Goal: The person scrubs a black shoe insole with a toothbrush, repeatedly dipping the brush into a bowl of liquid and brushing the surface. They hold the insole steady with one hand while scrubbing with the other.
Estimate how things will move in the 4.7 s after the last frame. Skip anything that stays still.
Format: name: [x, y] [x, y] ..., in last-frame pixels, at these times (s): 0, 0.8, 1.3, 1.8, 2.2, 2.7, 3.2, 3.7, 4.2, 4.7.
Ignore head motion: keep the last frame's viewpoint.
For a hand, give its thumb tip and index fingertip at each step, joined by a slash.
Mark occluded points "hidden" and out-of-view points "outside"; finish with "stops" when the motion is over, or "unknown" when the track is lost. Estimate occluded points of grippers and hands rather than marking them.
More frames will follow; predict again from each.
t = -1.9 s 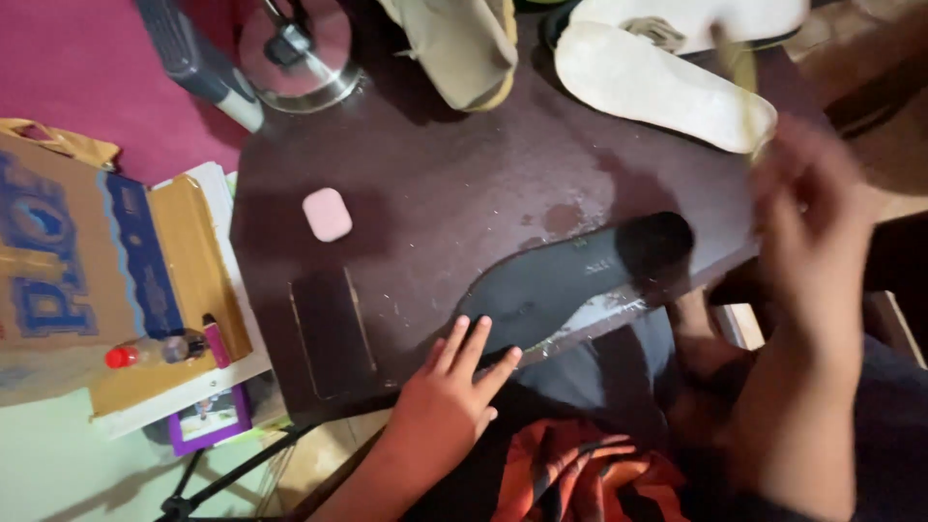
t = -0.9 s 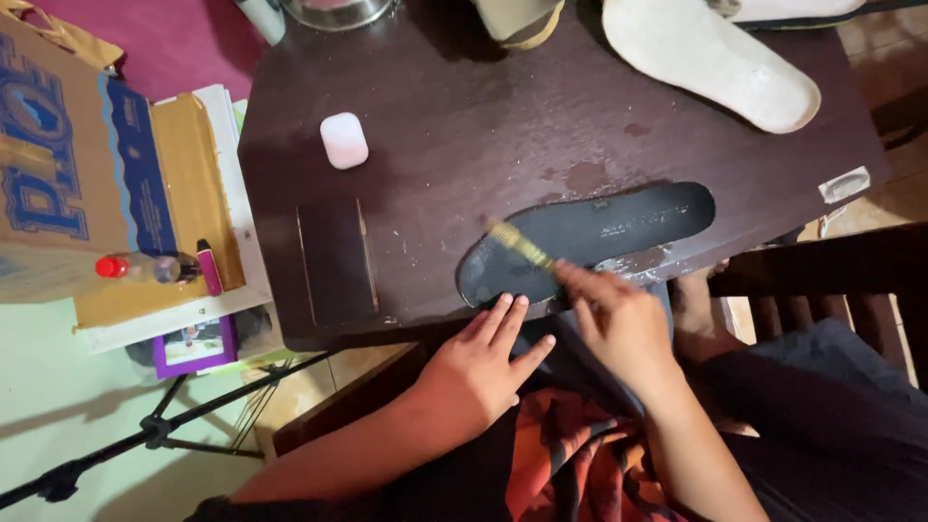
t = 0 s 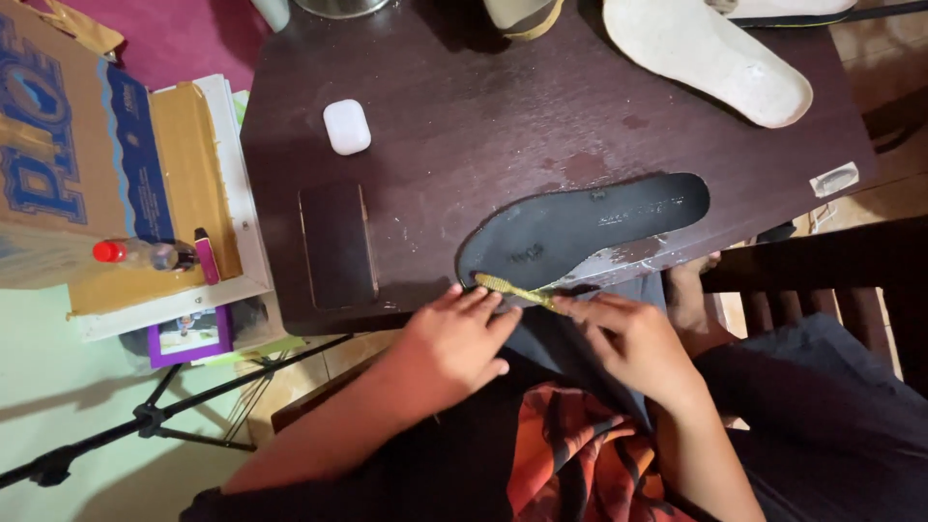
yellow toothbrush: [528, 294] [583, 277] [547, 284] [551, 292] [570, 282] [552, 268] [600, 218] [589, 249] [582, 261] [677, 232]
left hand: [504, 366]/[515, 313] [493, 350]/[496, 276] [494, 346]/[479, 280] [494, 350]/[481, 278] [492, 352]/[478, 280] [493, 354]/[480, 280] [495, 353]/[480, 279] [495, 353]/[479, 281] [497, 353]/[480, 281] [500, 351]/[492, 277]
right hand: [587, 315]/[569, 300] [634, 309]/[613, 297] [609, 323]/[588, 306] [626, 323]/[596, 297] [636, 315]/[606, 295] [610, 301]/[584, 278] [624, 276]/[608, 248] [627, 297]/[613, 266] [627, 304]/[616, 290] [687, 299]/[677, 271]

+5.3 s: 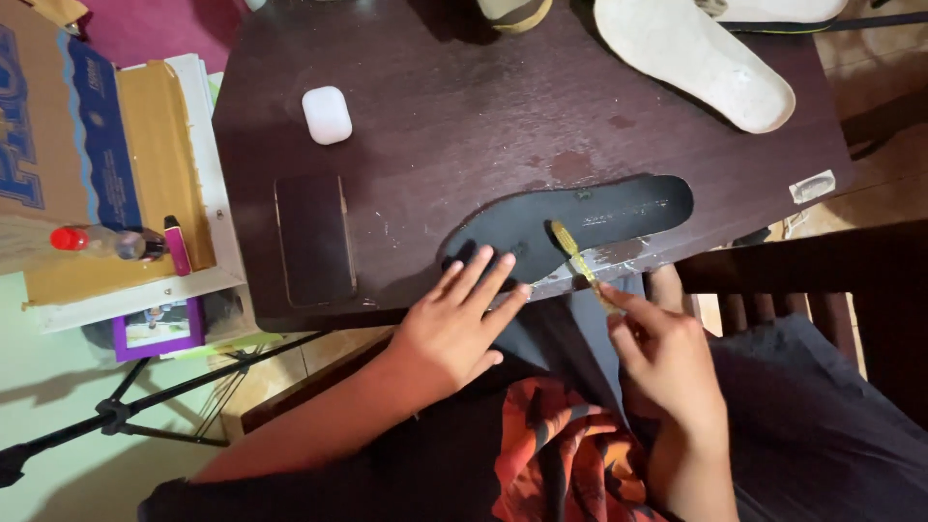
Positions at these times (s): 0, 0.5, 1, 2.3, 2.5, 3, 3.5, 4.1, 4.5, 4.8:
yellow toothbrush: [580, 264] [683, 234] [597, 261] [663, 246] [682, 258] [709, 230] [677, 223] [669, 260] [662, 253] [645, 258]
right hand: [638, 326]/[619, 288] [683, 296]/[678, 262] [650, 318]/[636, 285] [685, 296]/[686, 266] [713, 307]/[712, 277] [717, 288]/[722, 257] [675, 277]/[676, 245] [697, 323]/[689, 290] [694, 321]/[684, 278] [678, 320]/[662, 286]

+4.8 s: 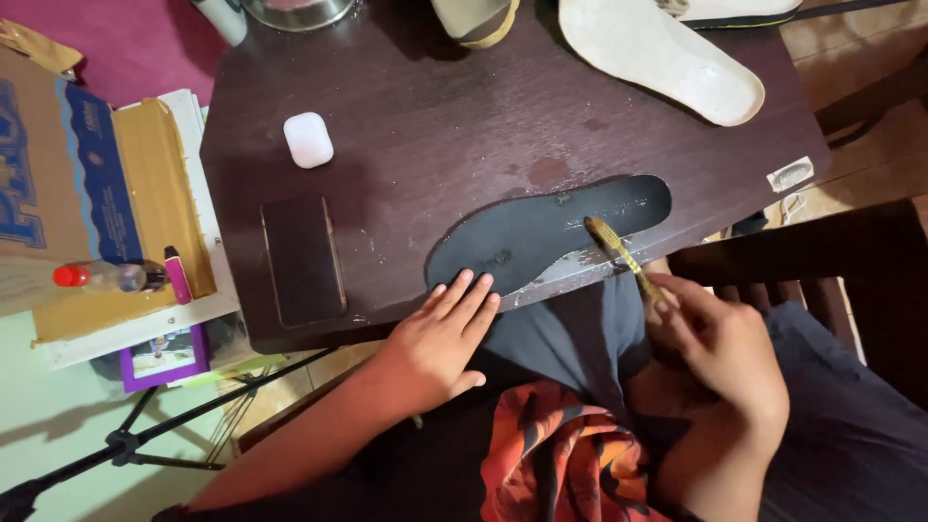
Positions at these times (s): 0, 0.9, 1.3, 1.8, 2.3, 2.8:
yellow toothbrush: [625, 255] [628, 253] [601, 272] [544, 291] [600, 266] [521, 283]
left hand: [479, 380]/[496, 298] [477, 380]/[497, 298] [479, 380]/[497, 298] [479, 373]/[507, 297] [480, 368]/[505, 296] [480, 353]/[505, 291]
right hand: [661, 315]/[643, 282] [651, 299]/[637, 271] [632, 314]/[616, 287] [598, 305]/[584, 296] [635, 300]/[622, 284] [581, 308]/[562, 289]

